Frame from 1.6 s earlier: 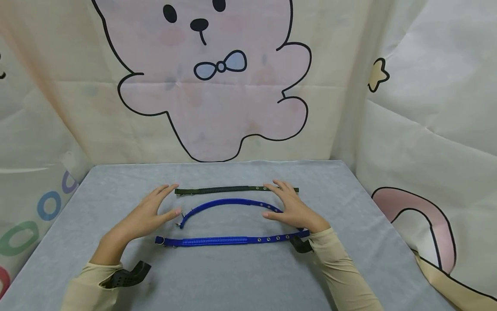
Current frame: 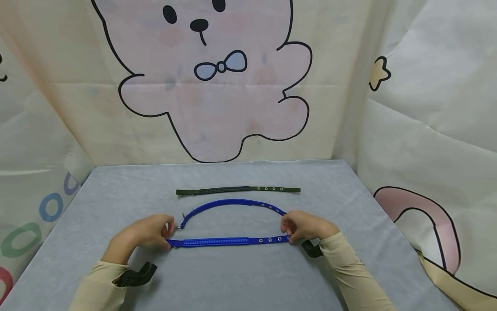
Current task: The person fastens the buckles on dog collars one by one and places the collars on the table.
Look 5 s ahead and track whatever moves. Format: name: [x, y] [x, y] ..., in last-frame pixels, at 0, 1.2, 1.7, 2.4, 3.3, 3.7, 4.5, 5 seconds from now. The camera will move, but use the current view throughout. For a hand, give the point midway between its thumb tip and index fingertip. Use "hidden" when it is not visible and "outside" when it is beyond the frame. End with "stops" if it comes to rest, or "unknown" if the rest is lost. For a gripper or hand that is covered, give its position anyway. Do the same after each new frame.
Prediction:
blue dog collar: [231, 241] [230, 222] [229, 221] [229, 220] [230, 222] [227, 219] [225, 224] [223, 227]
left hand: [171, 244] [170, 223] [183, 213] [198, 203] [212, 205] [213, 205] [221, 211] [222, 211]
right hand: [291, 240] [290, 209] [282, 204] [269, 198] [253, 202] [247, 208] [238, 217] [237, 220]

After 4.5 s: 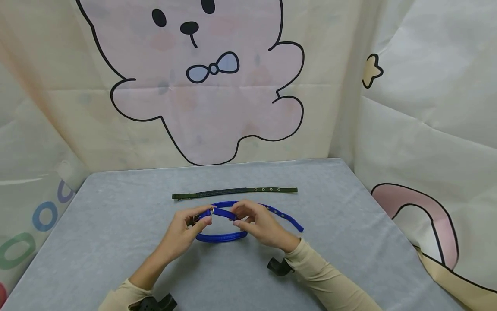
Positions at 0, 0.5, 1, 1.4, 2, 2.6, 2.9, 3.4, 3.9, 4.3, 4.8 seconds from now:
blue dog collar: [221, 226] [218, 230] [216, 232] [216, 232] [215, 230] [215, 233] stops
left hand: [216, 213] [217, 214] [222, 219] [218, 217] [222, 222] [227, 231] [227, 228] [224, 229] [223, 230] [223, 234] [223, 228]
right hand: [234, 219] [232, 222] [229, 225] [229, 222] [225, 223] [224, 226] [226, 221] [224, 224] [224, 223] [224, 224] [232, 213]

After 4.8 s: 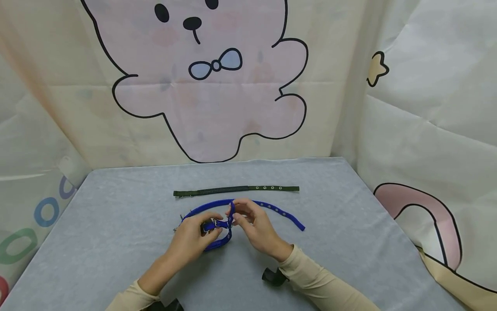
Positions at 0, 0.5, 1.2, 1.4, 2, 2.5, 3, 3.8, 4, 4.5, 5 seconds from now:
right hand: [233, 211] [238, 209] [235, 211] [234, 212] [233, 213] [232, 216] [231, 218] [232, 218] [230, 219] [228, 222] [226, 221]

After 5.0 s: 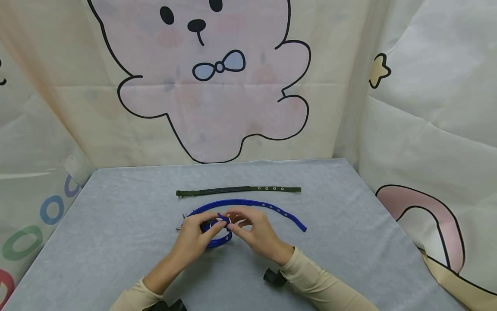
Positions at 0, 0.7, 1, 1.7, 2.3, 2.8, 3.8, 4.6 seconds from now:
right hand: [229, 221] [229, 223] [228, 223] [231, 218] [236, 211] [238, 210] [237, 210] [233, 215]

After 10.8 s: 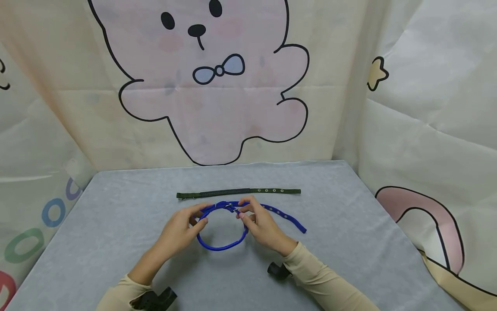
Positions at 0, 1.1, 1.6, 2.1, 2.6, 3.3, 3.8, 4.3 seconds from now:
blue dog collar: [221, 227] [214, 228] [196, 233] [177, 242] [150, 250] [132, 253] stops
left hand: [214, 213] [203, 217] [185, 223] [167, 231] [139, 240] [122, 242] [122, 245] [122, 231]
right hand: [241, 211] [230, 215] [212, 223] [194, 234] [167, 244] [149, 247] [147, 246] [154, 241]

